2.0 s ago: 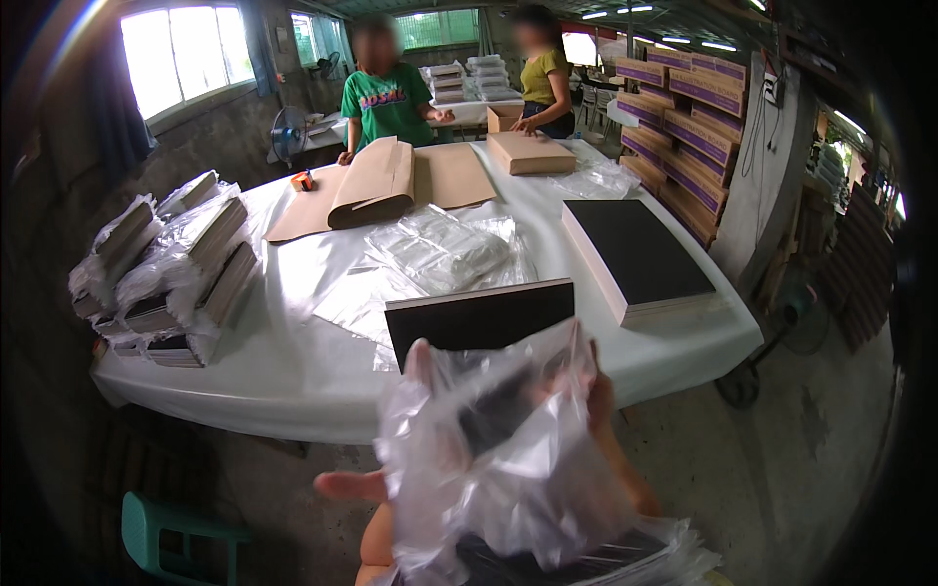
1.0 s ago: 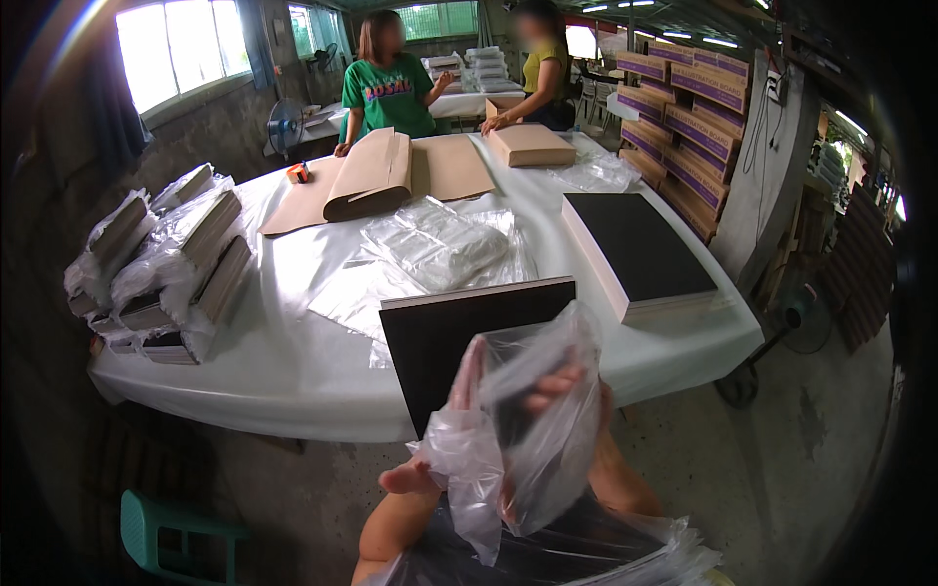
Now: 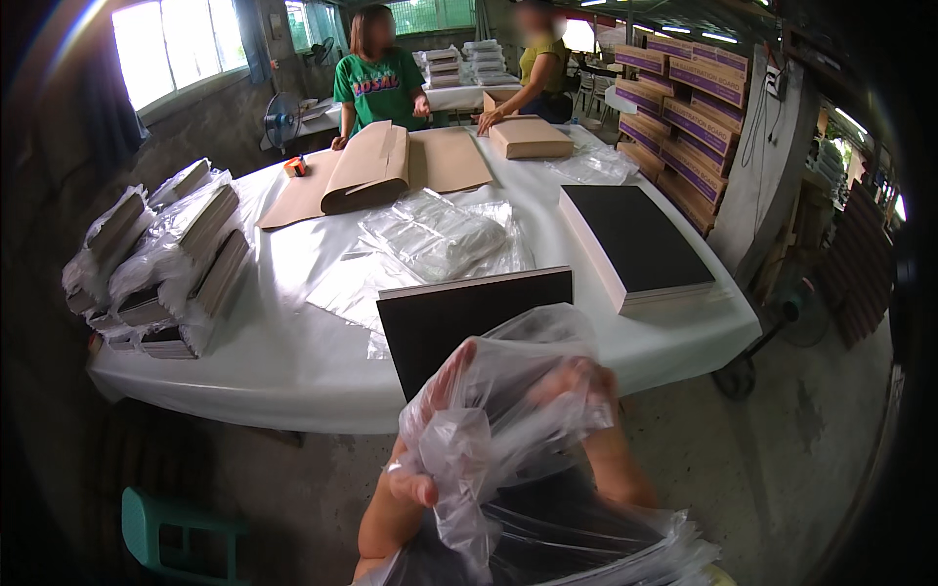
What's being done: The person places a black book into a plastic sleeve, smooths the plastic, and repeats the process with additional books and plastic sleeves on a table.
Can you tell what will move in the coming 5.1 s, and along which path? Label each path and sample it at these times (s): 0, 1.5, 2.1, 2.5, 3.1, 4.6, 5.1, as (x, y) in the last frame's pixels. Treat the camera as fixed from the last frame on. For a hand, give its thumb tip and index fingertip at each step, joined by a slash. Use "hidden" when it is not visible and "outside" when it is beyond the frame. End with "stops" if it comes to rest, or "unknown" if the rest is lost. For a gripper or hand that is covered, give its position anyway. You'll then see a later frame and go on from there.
clear plastic sleeve: (495, 413) (425, 395) (511, 384) (483, 352) (471, 302) (467, 272) (466, 274)
left hand: (429, 487)/(456, 381) (260, 420)/(290, 342) (447, 434)/(439, 396) (381, 340)/(368, 314) (381, 297)/(374, 273) (400, 285)/(401, 287) (393, 282)/(404, 268)
right hand: (582, 368)/(565, 387) (594, 366)/(557, 311) (604, 334)/(621, 304) (578, 329)/(583, 322) (561, 284)/(551, 263) (528, 267)/(518, 255) (526, 267)/(514, 258)

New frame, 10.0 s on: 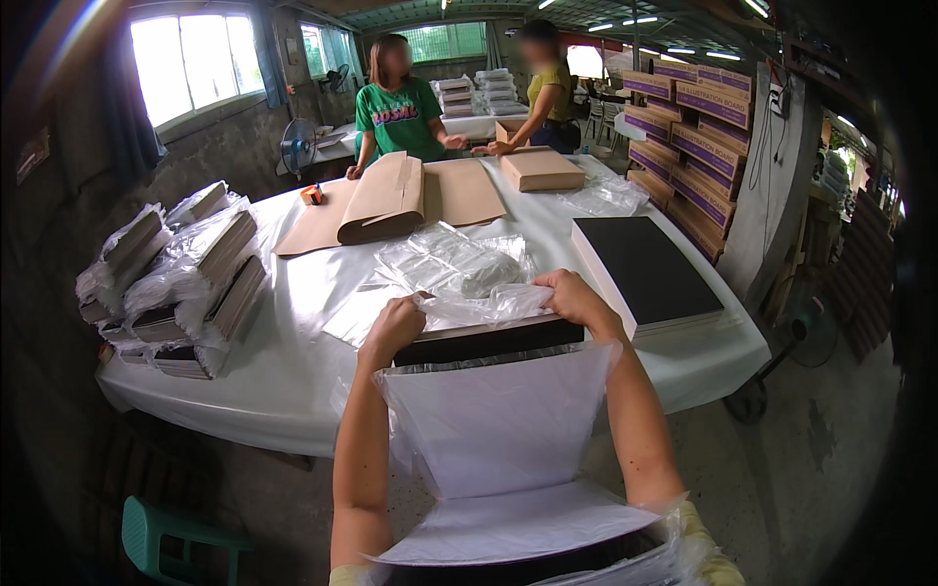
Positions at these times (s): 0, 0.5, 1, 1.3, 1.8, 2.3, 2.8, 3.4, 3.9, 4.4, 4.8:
right hand: (536, 303)/(532, 291) (536, 303)/(530, 291) (539, 303)/(533, 289) (539, 301)/(533, 288) (542, 301)/(533, 287) (540, 300)/(533, 288) (539, 300)/(534, 289) (540, 299)/(536, 288) (541, 299)/(533, 286) (542, 299)/(533, 286) (537, 305)/(530, 267)

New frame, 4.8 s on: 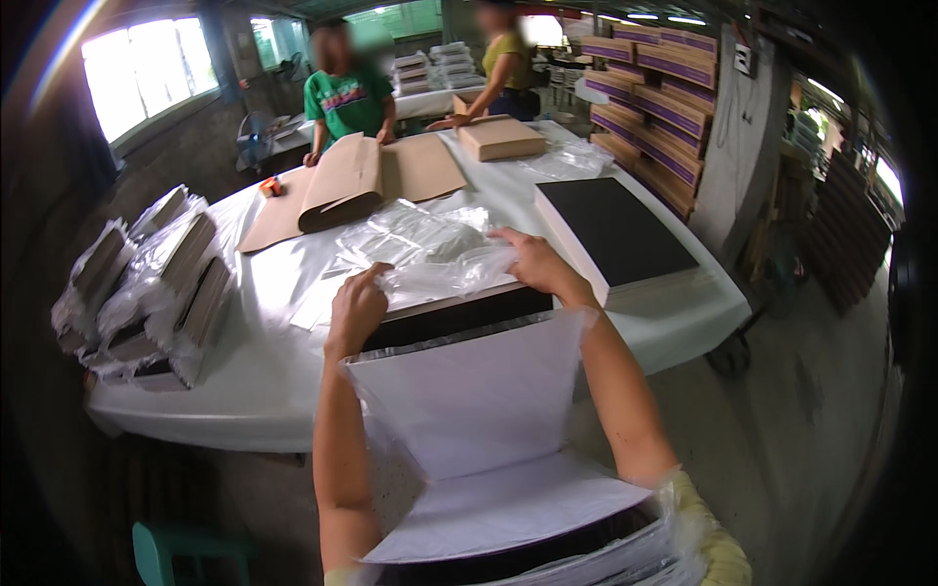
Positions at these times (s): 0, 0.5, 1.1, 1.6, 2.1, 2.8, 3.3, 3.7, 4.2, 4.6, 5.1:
clear plastic sleeve: (446, 278) (414, 289) (415, 288) (418, 290) stops
right hand: (503, 276)/(493, 238) (588, 301)/(606, 257) (595, 278)/(618, 238) (556, 218)/(595, 172) (604, 169)/(641, 147) (495, 316)/(480, 248) (513, 341)/(476, 276) stops

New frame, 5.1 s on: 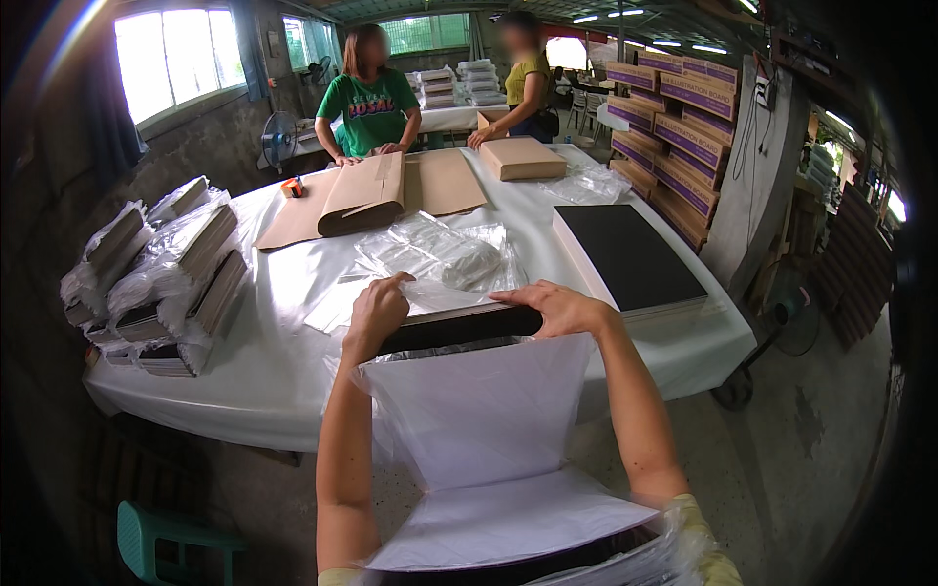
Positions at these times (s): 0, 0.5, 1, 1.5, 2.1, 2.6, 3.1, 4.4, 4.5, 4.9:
clear plastic sleeve: (440, 296) (440, 297) (443, 339) (454, 421) (437, 421) (434, 412) (431, 404) (462, 395) (474, 399) (493, 439)
black sheet with white back: (462, 330) (462, 330) (462, 330) (462, 330) (462, 330) (462, 330) (462, 330) (479, 439) (484, 448) (495, 454)
left hand: (395, 299)/(410, 281) (392, 297)/(408, 274) (438, 417)/(474, 387) (451, 437)/(483, 409) (387, 393)/(399, 371) (343, 370)/(365, 356) (307, 389)/(344, 364) (364, 399)/(369, 390) (361, 407)/(374, 402) (418, 452)/(428, 435)

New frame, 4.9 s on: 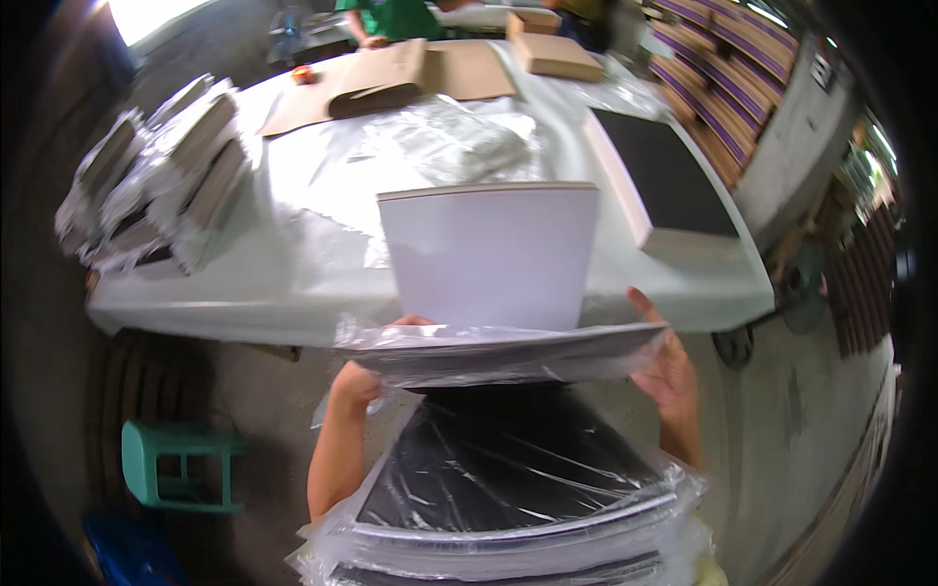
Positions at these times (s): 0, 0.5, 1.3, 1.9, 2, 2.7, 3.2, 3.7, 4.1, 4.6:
clear plastic sleeve: (501, 346) (513, 372) (498, 442) (499, 373) (491, 379) (492, 441) (494, 449) (484, 424) (494, 418) (497, 428)
black sheet with white back: (501, 363) (506, 381) (506, 436) (494, 376) (484, 383) (489, 442) (491, 450) (482, 423) (492, 417) (496, 426)
left hand: (416, 354)/(428, 334) (410, 341)/(418, 337) (363, 484)/(346, 439) (378, 392)/(353, 379) (384, 389)/(371, 390) (369, 394)/(373, 396) (402, 388)/(406, 384) (415, 387)/(413, 375) (414, 364)/(421, 365) (417, 362)/(421, 365)
right hand: (672, 333)/(634, 290) (673, 376)/(662, 303) (675, 482)/(656, 393) (634, 405)/(668, 321) (613, 387)/(631, 349) (605, 378)/(596, 373) (561, 391)/(558, 385) (559, 380)/(568, 360) (560, 378)/(562, 356) (551, 390)/(562, 360)

